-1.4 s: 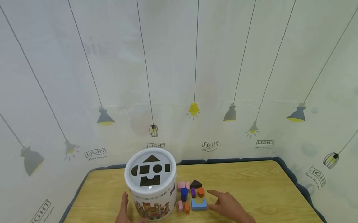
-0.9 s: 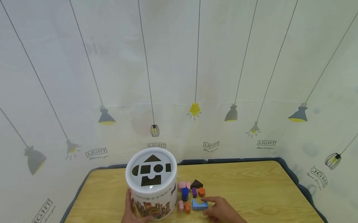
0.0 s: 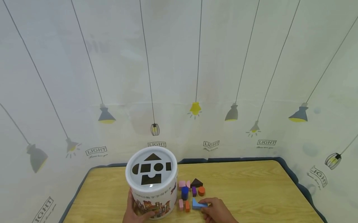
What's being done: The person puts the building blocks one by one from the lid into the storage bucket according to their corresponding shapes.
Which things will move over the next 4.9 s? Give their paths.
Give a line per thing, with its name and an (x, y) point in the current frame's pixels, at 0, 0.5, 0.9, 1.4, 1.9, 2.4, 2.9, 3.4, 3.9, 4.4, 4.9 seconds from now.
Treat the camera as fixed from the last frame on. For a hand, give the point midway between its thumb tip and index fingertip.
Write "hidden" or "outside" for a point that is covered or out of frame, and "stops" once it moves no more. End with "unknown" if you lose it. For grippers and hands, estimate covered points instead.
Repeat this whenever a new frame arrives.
light blue arch block: (200, 204) (200, 204) (201, 201) (200, 197) (201, 193) (200, 188) (198, 187) (196, 186) (194, 182) (190, 176) (182, 170)
right hand: (199, 203) (200, 201) (201, 198) (200, 195) (200, 190) (200, 187) (197, 186) (196, 185) (194, 181) (190, 176) (182, 171)

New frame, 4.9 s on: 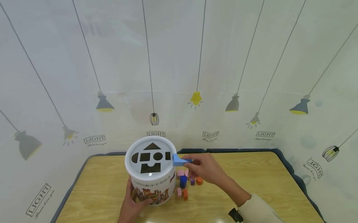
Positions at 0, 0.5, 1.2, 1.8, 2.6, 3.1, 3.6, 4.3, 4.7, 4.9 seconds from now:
light blue arch block: (181, 161) (173, 162) (159, 164) (154, 165) (152, 169) hidden hidden hidden hidden hidden
right hand: (182, 162) (174, 162) (163, 163) (156, 164) (154, 167) (155, 167) (167, 158) (184, 157) (190, 161) (192, 163)

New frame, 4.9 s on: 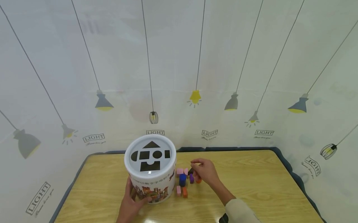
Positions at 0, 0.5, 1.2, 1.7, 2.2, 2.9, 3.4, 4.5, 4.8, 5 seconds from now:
orange cylinder block: (199, 180) (198, 179) (198, 178) (199, 178) (199, 176) (197, 171) (192, 170) (183, 168) stops
right hand: (191, 161) (194, 168) (196, 172) (197, 174) (197, 173) (194, 168) (189, 168) (180, 167) stops

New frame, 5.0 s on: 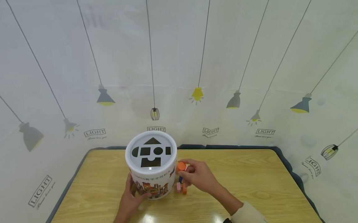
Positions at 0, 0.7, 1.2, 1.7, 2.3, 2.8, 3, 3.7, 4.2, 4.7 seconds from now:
orange cylinder block: (181, 167) (177, 164) (173, 162) (169, 159) (165, 153) (164, 148) (163, 148) (159, 145) (158, 146) hidden
right hand: (178, 165) (173, 162) (170, 160) (167, 157) (163, 153) (163, 148) (162, 147) (158, 146) stops

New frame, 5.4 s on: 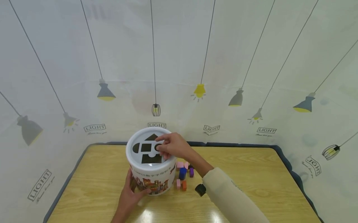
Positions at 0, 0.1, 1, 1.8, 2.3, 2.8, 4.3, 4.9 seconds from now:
right hand: (158, 143) (158, 143) (158, 144) (163, 139) (170, 140) (178, 141) (180, 169) (181, 174)

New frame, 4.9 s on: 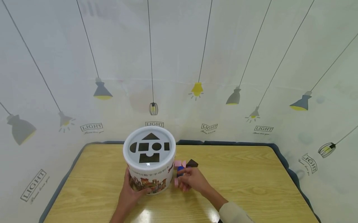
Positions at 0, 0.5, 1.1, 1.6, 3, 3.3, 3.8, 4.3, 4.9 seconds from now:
orange rectangular block: (182, 184) (182, 184) (182, 184) (182, 183) (182, 179) (183, 174) (183, 170) (183, 166) (181, 165)
right hand: (179, 173) (178, 178) (180, 179) (180, 180) (180, 177) (181, 174) (181, 169) (180, 166) (178, 164)

